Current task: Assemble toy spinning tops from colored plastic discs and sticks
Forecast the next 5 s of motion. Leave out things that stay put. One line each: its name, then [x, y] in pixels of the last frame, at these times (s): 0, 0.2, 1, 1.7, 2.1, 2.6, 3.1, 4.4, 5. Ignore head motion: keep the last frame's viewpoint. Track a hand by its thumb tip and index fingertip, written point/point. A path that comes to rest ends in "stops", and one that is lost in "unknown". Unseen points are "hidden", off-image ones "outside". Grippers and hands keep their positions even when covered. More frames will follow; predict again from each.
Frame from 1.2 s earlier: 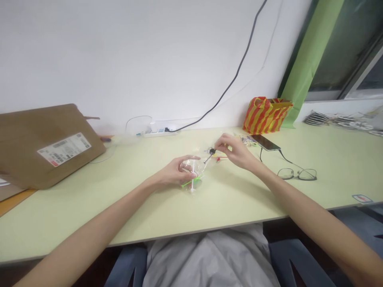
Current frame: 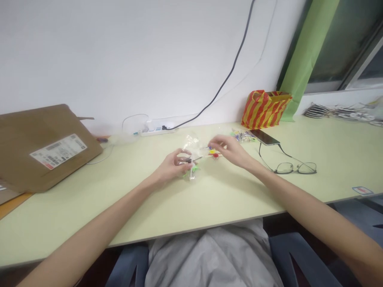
clear plastic bag: [191, 156] [182, 153] [184, 155] [188, 178] [188, 181] [189, 181] [192, 177] [191, 176] [186, 158]
black spinning top: [189, 160] [179, 153] [178, 156] hidden hidden hidden hidden hidden [182, 163]
red spinning top: [215, 155] [211, 156] [211, 161] [200, 162] [199, 165] [196, 163] [211, 149] [187, 165] [184, 157]
green spinning top: [195, 169] [187, 157] [189, 159] [193, 184] [193, 186] [193, 184] [195, 186] [193, 184] [191, 158]
left hand: [195, 166]/[192, 156] [188, 157]/[179, 151] [190, 160]/[185, 151] [198, 173]/[200, 164] [197, 171]/[201, 164] [197, 171]/[200, 164] [197, 174]/[201, 163] [196, 169]/[198, 160] [189, 157]/[189, 150]
right hand: [211, 147]/[209, 151] [217, 163]/[214, 163] [213, 163]/[209, 164] [206, 160]/[196, 160] [209, 158]/[196, 163] [205, 159]/[194, 162] [220, 144]/[209, 152] [208, 148]/[206, 146] [219, 152]/[216, 149]

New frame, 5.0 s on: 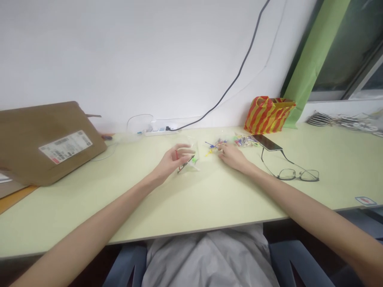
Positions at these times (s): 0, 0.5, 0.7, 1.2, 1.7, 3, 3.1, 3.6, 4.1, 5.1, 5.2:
clear plastic bag: [189, 159] [194, 158] [194, 160] [194, 160] [194, 162] [196, 172] [195, 174] [197, 178] [188, 155] [196, 176] [196, 176]
black spinning top: [185, 163] [186, 162] [188, 163] [194, 165] [195, 168] hidden hidden hidden hidden hidden hidden
red spinning top: [187, 158] [185, 152] [187, 157] [182, 159] [183, 162] [186, 167] stops
yellow spinning top: [212, 151] [212, 150] [211, 151] [209, 161] [210, 160] [221, 152] [215, 159] [201, 168] [192, 155] [200, 168] [200, 169]
blue spinning top: [212, 146] [212, 146] [212, 146] [212, 146] [212, 146] [212, 146] [212, 146] [212, 146] [211, 145] [207, 154] [207, 153]
green spinning top: [194, 159] [197, 167] [199, 167] [198, 170] [196, 173] [197, 182] [197, 183] [199, 186] [195, 160] [200, 180] [201, 181]
left hand: [193, 158]/[192, 151] [198, 168]/[196, 161] [197, 165]/[197, 164] [197, 163]/[197, 159] [198, 165]/[196, 159] [200, 174]/[201, 163] [199, 176]/[201, 165] [201, 179]/[204, 167] [193, 161]/[191, 151] [197, 178]/[202, 168] [197, 179]/[202, 167]
right hand: [221, 155]/[218, 151] [217, 154]/[214, 150] [212, 157]/[207, 151] [212, 158]/[210, 160] [214, 159]/[213, 160] [216, 146]/[214, 152] [208, 153]/[208, 159] [199, 162]/[201, 164] [215, 154]/[211, 150] [207, 151]/[210, 150] [207, 150]/[208, 150]

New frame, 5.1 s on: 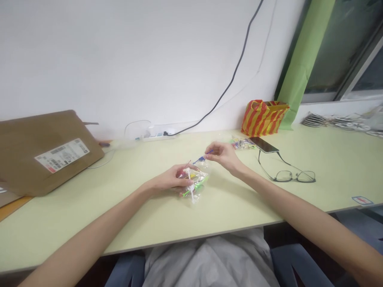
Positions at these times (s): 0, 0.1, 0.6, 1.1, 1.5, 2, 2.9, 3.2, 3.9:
clear plastic bag: [193, 182] [194, 181] [194, 181] [194, 183] [189, 158] [188, 159] [194, 163] [241, 127] [233, 146]
red spinning top: [183, 175] [183, 175] [184, 175] [182, 173] [178, 163] hidden hidden [235, 129] hidden
yellow spinning top: [193, 175] [193, 176] [192, 177] [192, 176] [185, 161] [185, 161] [191, 164] [239, 129] hidden
blue spinning top: [202, 159] [202, 159] [200, 168] [199, 171] [194, 159] [191, 158] [196, 162] [238, 137] hidden
green spinning top: [198, 185] [198, 186] [199, 187] [198, 191] [195, 168] [194, 164] [201, 165] [252, 124] hidden
small bag of colorful toy parts: [220, 146] [220, 146] [220, 146] [220, 146] [218, 146] [210, 148] [212, 148] [212, 148] [209, 147]
left hand: [195, 184]/[199, 172] [195, 184]/[200, 172] [195, 184]/[200, 168] [196, 184]/[201, 167] [191, 170]/[189, 153] [191, 167]/[187, 150] [191, 162]/[190, 159] [184, 159]/[186, 156] [192, 181]/[197, 170]
right hand: [203, 156]/[206, 154] [203, 155]/[205, 155] [200, 161]/[203, 159] [202, 158]/[205, 165] [219, 150]/[213, 146] [208, 157]/[204, 150] [203, 157]/[205, 160] [247, 126]/[247, 128] [211, 160]/[205, 152]

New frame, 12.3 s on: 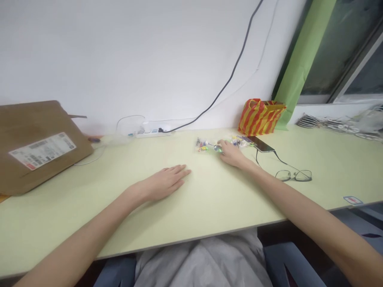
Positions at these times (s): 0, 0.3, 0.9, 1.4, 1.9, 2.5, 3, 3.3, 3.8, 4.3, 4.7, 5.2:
clear plastic bag: [223, 146] [225, 130] [211, 141] [210, 141] [213, 154] [223, 143] [225, 112] [196, 112] [201, 138] [199, 108] [138, 148] [140, 171]
black spinning top: hidden hidden hidden hidden [215, 151] [212, 159] [208, 159] [205, 159] [201, 160] [189, 160] hidden hidden
blue spinning top: hidden [225, 130] [212, 142] [212, 143] [214, 160] [207, 166] [206, 170] hidden hidden hidden hidden hidden
green spinning top: [219, 149] [230, 137] [220, 143] [220, 143] [218, 154] [207, 163] [209, 159] hidden hidden hidden hidden hidden
left hand: [185, 182]/[191, 172] [184, 181]/[191, 170] [180, 173]/[184, 163] [179, 174]/[184, 163] [180, 174]/[185, 163] [182, 175]/[187, 162] [204, 179]/[215, 163] [218, 172]/[222, 161] [201, 169]/[207, 164] [190, 163]/[198, 153] [195, 165]/[201, 160] [187, 163]/[192, 159]
right hand: [224, 155]/[219, 146] [232, 142]/[231, 128] [226, 137]/[214, 136] [227, 137]/[213, 132] [225, 138]/[212, 134] [237, 129]/[230, 126] [232, 127]/[230, 132] [205, 133]/[201, 139] [211, 141]/[210, 145] [209, 122]/[203, 122] [152, 150]/[150, 153] [171, 157]/[165, 156]

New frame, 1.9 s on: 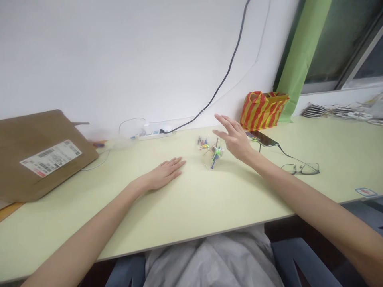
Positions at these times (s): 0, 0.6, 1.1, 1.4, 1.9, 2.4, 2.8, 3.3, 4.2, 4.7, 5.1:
clear plastic bag: [213, 151] [223, 140] [224, 107] [194, 110] [201, 136] [196, 106] [139, 150] [142, 172] stops
black spinning top: [216, 148] [213, 157] [209, 157] [206, 157] [202, 158] [190, 160] hidden hidden [191, 169] [190, 168] [185, 162]
blue spinning top: [215, 158] [209, 164] [207, 168] hidden hidden hidden hidden hidden [190, 155] [191, 151] [189, 150]
green spinning top: [218, 151] [208, 161] [211, 157] hidden hidden hidden hidden hidden [184, 157] hidden hidden
left hand: [182, 173]/[186, 162] [184, 174]/[189, 161] [206, 178]/[215, 161] [220, 169]/[224, 158] [203, 168]/[208, 162] [191, 162]/[198, 151] [197, 164]/[202, 158] [189, 162]/[193, 157] [189, 159]/[187, 151] [201, 173]/[201, 156] [192, 162]/[195, 156]
right hand: [225, 134]/[211, 131] [237, 125]/[230, 122] [232, 123]/[230, 127] [204, 131]/[202, 137] [211, 138]/[211, 142] [207, 119]/[202, 120] [152, 151]/[151, 154] [172, 157]/[166, 157] [200, 158]/[197, 148] [214, 150]/[214, 151] [217, 150]/[214, 149]

